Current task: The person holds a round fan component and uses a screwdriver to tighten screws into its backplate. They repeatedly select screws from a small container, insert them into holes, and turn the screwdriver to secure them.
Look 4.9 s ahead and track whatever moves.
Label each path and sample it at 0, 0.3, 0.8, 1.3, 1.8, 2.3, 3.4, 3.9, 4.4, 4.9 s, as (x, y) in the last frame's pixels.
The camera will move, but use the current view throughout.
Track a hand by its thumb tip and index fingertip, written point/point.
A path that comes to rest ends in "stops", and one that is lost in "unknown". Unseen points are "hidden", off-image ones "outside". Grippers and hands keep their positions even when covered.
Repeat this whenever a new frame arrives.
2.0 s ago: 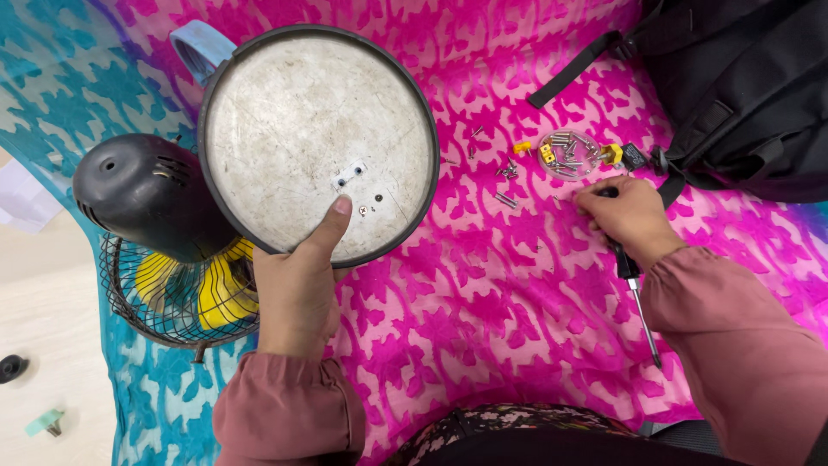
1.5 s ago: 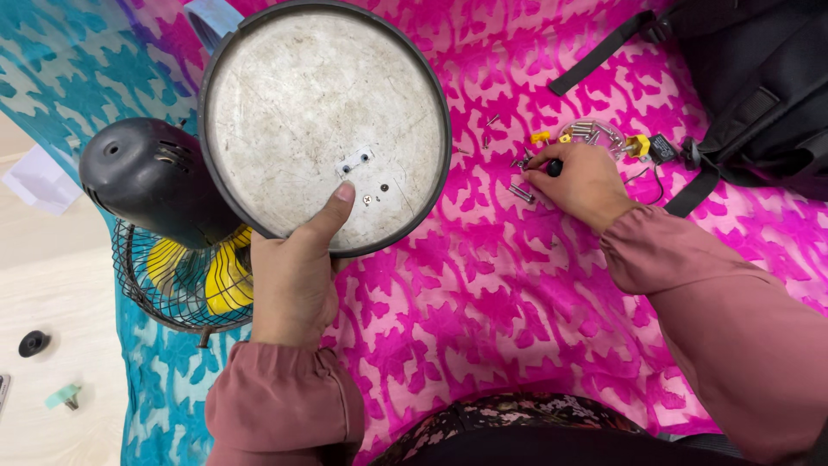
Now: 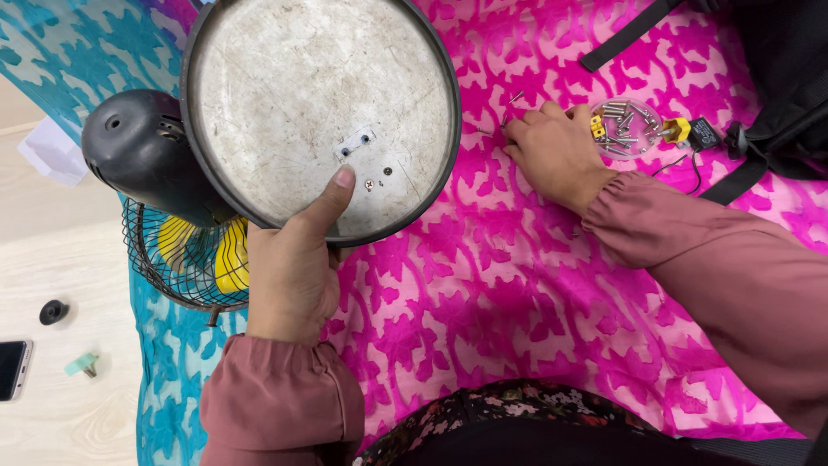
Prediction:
round fan base with metal backplate and blue arm: (321, 110) (326, 109) (326, 109) (325, 109) (330, 109) (329, 106) (489, 121) (231, 34) (347, 92) (363, 97)
small silver screw: hidden hidden (499, 149) (486, 178) (450, 167) (390, 150) (549, 127) (519, 198) (501, 241) (586, 201)
left hand: (347, 179)/(304, 133) (351, 176)/(312, 130) (354, 177)/(314, 129) (351, 180)/(313, 135) (356, 178)/(313, 131) (355, 178)/(315, 133) (459, 193)/(445, 186) (283, 117)/(248, 74) (374, 167)/(343, 121) (383, 168)/(349, 121)
right hand: (508, 151)/(513, 136) (496, 150)/(506, 139) (506, 136)/(502, 144) (504, 176)/(492, 178) (454, 147)/(433, 119) (423, 154)/(432, 108) (576, 143)/(607, 140) (481, 279)/(475, 280) (515, 249)/(512, 239) (594, 201)/(594, 195)

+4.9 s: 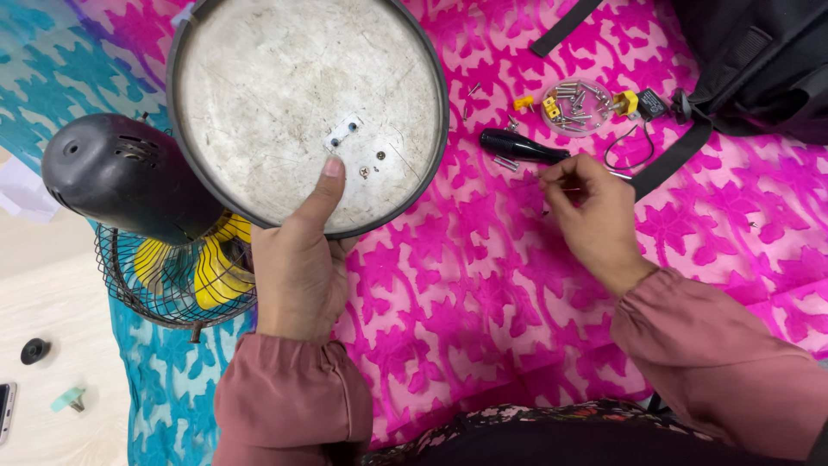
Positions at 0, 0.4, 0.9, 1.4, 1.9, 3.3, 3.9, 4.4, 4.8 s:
round fan base with metal backplate and blue arm: (308, 104) (297, 102) (291, 104) (290, 105) (297, 105) stops
small silver screw: (543, 184) (543, 173) (542, 159) (573, 92) (594, 103) hidden hidden hidden hidden
small yellow terminal block: (551, 107) (551, 107) (551, 107) (551, 107) (551, 107) (551, 107) (562, 99) (565, 98) (570, 103)
left hand: (335, 168)/(300, 128) (328, 166)/(281, 121) (323, 164)/(280, 124) (323, 167)/(279, 125) (329, 166)/(282, 124) (329, 165)/(290, 128) stops
right hand: (550, 183)/(550, 178) (546, 222)/(536, 203) (554, 165)/(542, 162) (582, 100)/(564, 92) (601, 104)/(598, 104) (604, 119)/(591, 104) (600, 120)/(585, 112) (590, 122)/(572, 121) (590, 106)/(574, 95)

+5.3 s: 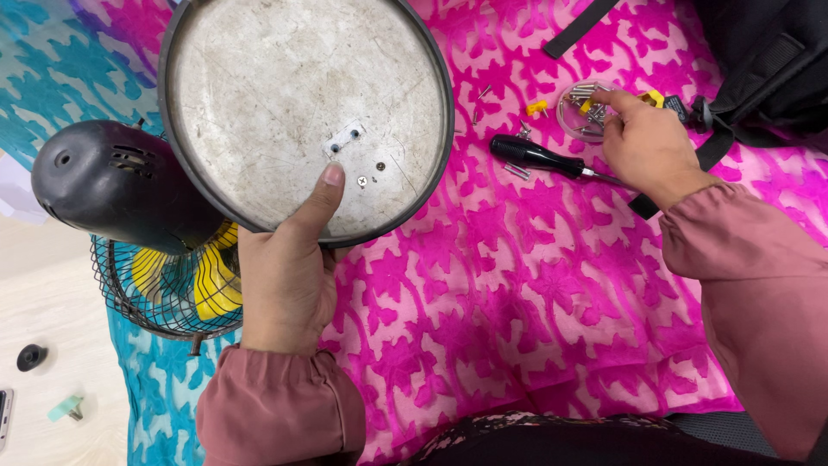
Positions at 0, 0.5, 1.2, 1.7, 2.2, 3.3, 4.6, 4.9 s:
black-handled screwdriver: (569, 167) (569, 167) (569, 167) (569, 167) (569, 167) (569, 167) (569, 167) (576, 186)
small silver screw: hidden (602, 126) (403, 134) (409, 116) (511, 108) (367, 140) (357, 139) (355, 140)
left hand: (336, 177)/(295, 131) (334, 178)/(291, 131) (340, 178)/(300, 133) (343, 180)/(302, 134) (341, 179)/(286, 127) (346, 181)/(313, 139) (335, 175)/(299, 131) (335, 174)/(299, 134)
right hand: (614, 118)/(598, 97) (607, 126)/(616, 119) (430, 148)/(416, 129) (428, 133)/(420, 117) (529, 112)/(521, 115) (378, 138)/(395, 123) (510, 132)/(522, 105) (506, 189)/(513, 144)

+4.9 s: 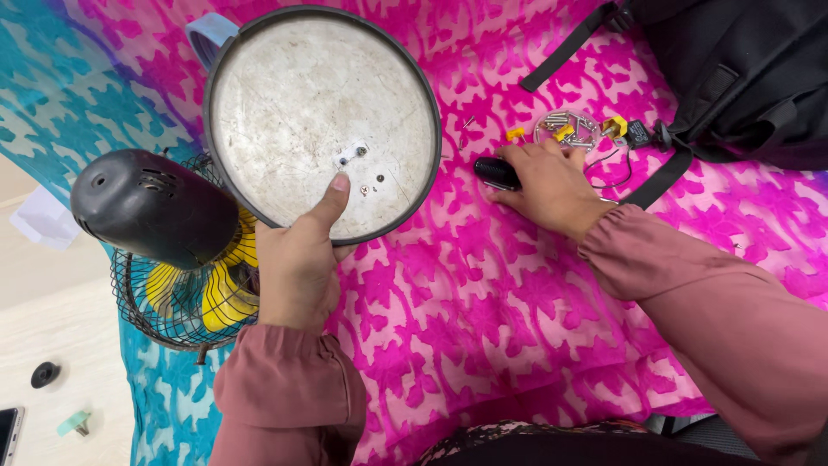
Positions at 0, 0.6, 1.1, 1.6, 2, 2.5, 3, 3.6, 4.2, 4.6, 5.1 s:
black-handled screwdriver: (550, 185) (539, 99) (610, 66) (567, 173) (581, 123) (558, 112) (485, 204) (475, 209) (483, 183) (475, 192) (473, 195)
right hand: (497, 199)/(502, 159) (516, 70)/(561, 33) outside (592, 154)/(625, 152) (660, 106)/(633, 125) (624, 120)/(599, 138) (515, 259)/(479, 182) (492, 254)/(474, 189) (509, 223)/(488, 166) (504, 231)/(487, 169) (505, 235)/(488, 171)

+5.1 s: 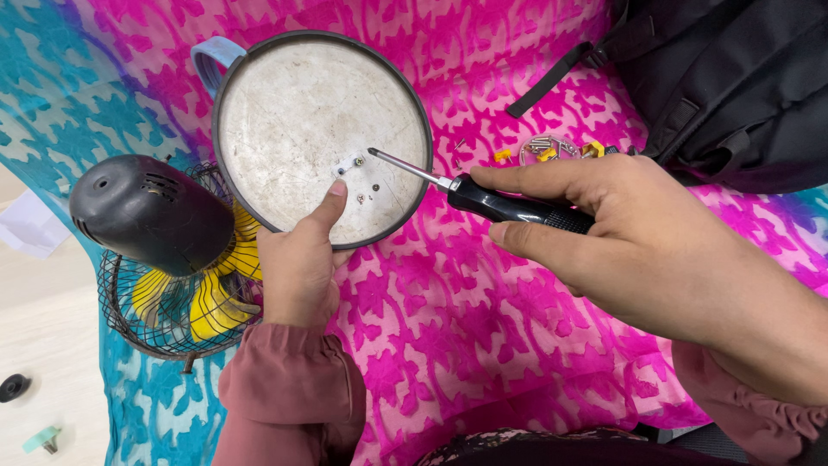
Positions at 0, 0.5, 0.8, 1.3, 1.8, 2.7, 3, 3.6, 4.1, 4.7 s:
round fan base with metal backplate and blue arm: (322, 140) (322, 139) (323, 138) (327, 138) (330, 143) (319, 143) (324, 141) (332, 145) stops
black-handled screwdriver: (471, 195) (468, 200) (464, 201) (438, 163) (443, 170) (416, 156) (449, 165) (442, 193) (451, 184) (460, 174)
small silver screw: (357, 162) (357, 161) (357, 160) (358, 158) (353, 158) (336, 157) (336, 155) (342, 165) (356, 170) (349, 168)
left hand: (341, 187)/(310, 167) (340, 187)/(313, 169) (341, 186)/(314, 167) (344, 183)/(321, 177) (346, 187)/(321, 180) (340, 187)/(321, 173) (341, 185)/(325, 173) (346, 192)/(328, 177) stops
right hand: (495, 239)/(478, 183) (497, 243)/(480, 195) (489, 240)/(470, 194) (475, 180)/(445, 151) (461, 189)/(450, 145) (447, 149)/(443, 159) (463, 194)/(437, 146) (456, 224)/(440, 179) (472, 196)/(470, 174) (493, 191)/(480, 147)

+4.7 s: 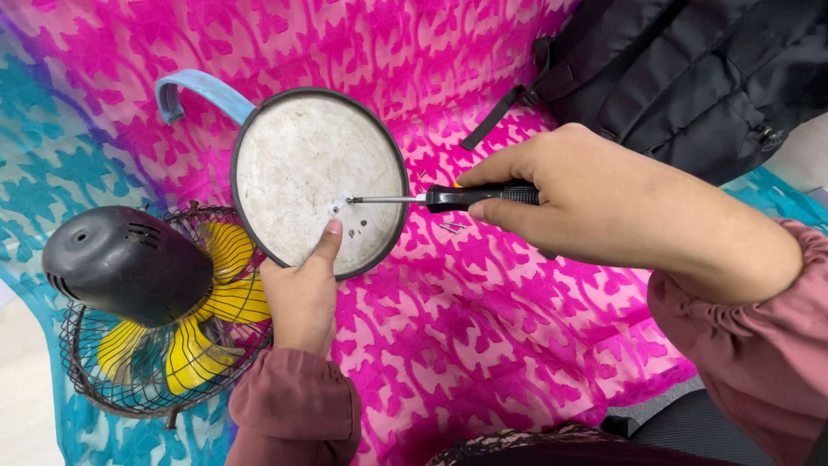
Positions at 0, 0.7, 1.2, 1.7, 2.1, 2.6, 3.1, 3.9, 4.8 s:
black-handled screwdriver: (444, 199) (443, 181) (445, 170) (444, 170) (443, 167) (437, 165) (438, 160) (438, 172) (433, 153)
right hand: (473, 211)/(456, 177) (486, 169)/(480, 172) (485, 155)/(484, 141) (481, 176)/(486, 135) (475, 153)/(504, 83) (473, 151)/(493, 69) (488, 137)/(498, 88) (484, 174)/(507, 61) (470, 154)/(503, 17)

